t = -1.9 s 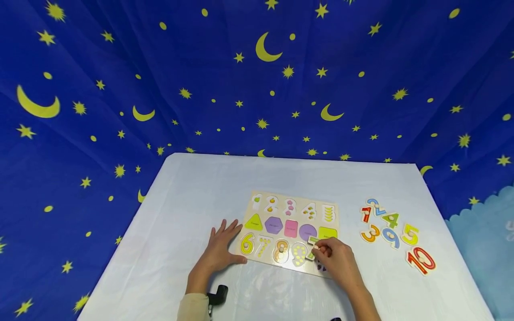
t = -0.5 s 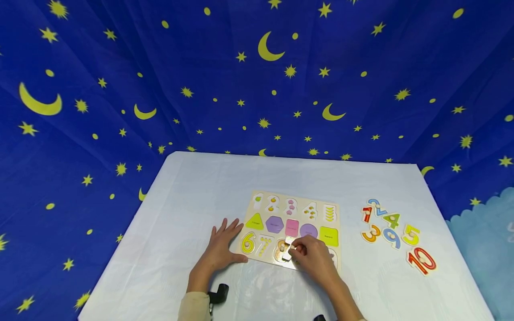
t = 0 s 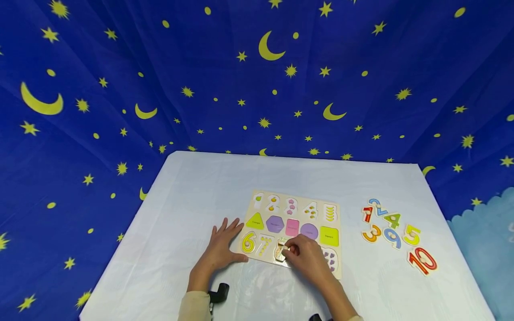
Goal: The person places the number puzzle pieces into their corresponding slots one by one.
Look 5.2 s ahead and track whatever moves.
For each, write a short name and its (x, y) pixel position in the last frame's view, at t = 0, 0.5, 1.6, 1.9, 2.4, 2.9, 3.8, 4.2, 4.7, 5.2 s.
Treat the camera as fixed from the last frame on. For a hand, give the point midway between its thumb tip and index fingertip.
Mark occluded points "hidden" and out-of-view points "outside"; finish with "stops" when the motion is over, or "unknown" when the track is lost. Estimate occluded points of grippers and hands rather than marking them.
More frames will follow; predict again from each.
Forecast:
green number 7 puzzle piece: (281, 250) (279, 249) (271, 247) (267, 245) stops
right hand: (284, 251) (280, 251) (272, 249) (267, 247) (263, 247) (262, 246) (265, 245) (269, 244) (299, 236) (342, 229)

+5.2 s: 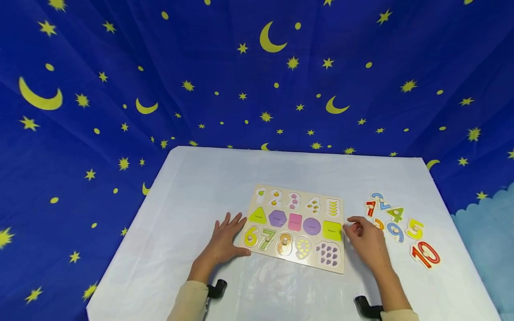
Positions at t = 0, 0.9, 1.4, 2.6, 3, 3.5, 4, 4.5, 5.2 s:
orange number 3 puzzle piece: (378, 225) (374, 228) (374, 228) (362, 226) (358, 225) (349, 223) (341, 218) (335, 216) (323, 214)
right hand: (345, 224) (376, 230) (376, 230) (364, 226) (361, 225) (351, 222) (345, 217) (337, 215) (324, 213)

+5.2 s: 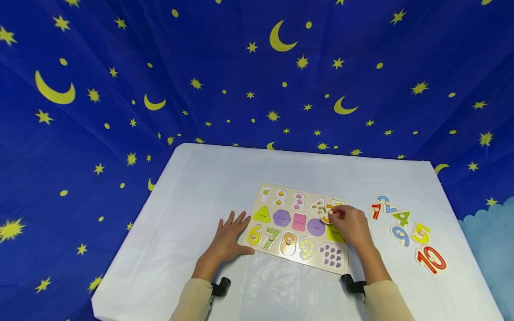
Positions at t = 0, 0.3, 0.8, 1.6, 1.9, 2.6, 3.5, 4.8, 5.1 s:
orange number 3 puzzle piece: (328, 215) (324, 213) (318, 210) (308, 203) (304, 203) (299, 202) stops
right hand: (330, 214) (325, 213) (319, 209) (309, 202) (306, 202) (299, 201) (299, 201) (323, 207) (334, 208)

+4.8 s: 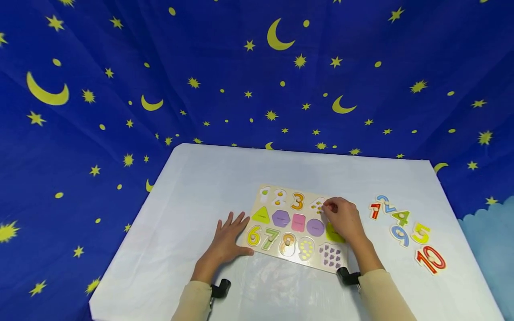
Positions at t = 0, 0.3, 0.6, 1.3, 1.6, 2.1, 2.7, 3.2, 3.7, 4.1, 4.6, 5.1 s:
red number 1 puzzle piece: (375, 210) (375, 210) (375, 210) (375, 210) (375, 210) (375, 210) (376, 211) (375, 211) (372, 211) (366, 209) (355, 206) (346, 206)
right hand: (322, 208) (333, 208) (347, 209) (377, 210) (382, 214) (379, 215) (376, 212) (375, 211) (372, 210) (367, 208) (356, 203) (347, 203)

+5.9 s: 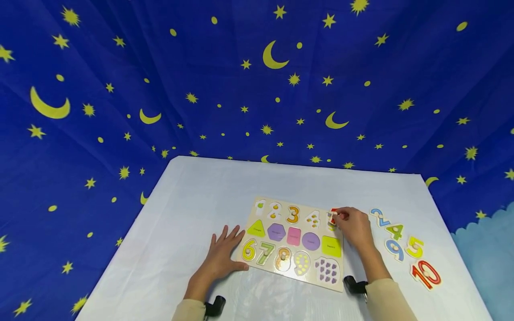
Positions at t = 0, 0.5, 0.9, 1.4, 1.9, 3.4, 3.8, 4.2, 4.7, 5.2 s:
red number 1 puzzle piece: (333, 216) (326, 215) (318, 214) (310, 215) (303, 214) (283, 211) (280, 210) (273, 208) (268, 208) (261, 208)
right hand: (334, 214) (326, 213) (320, 212) (310, 212) (302, 212) (283, 209) (279, 207) (272, 206) (267, 206) (260, 207)

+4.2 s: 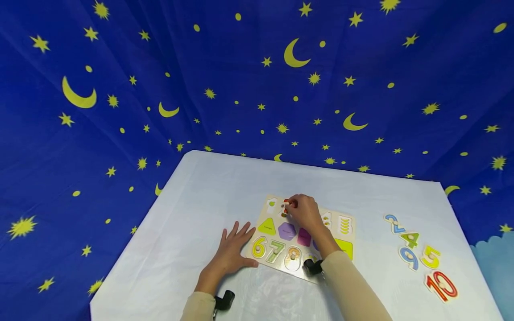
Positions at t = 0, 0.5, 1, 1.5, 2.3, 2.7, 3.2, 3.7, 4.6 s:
red number 1 puzzle piece: (286, 208) (280, 207) (274, 207) stops
right hand: (285, 205) (280, 205) (273, 205) (270, 205) (280, 203) (289, 205) (302, 206) (318, 207) (351, 214)

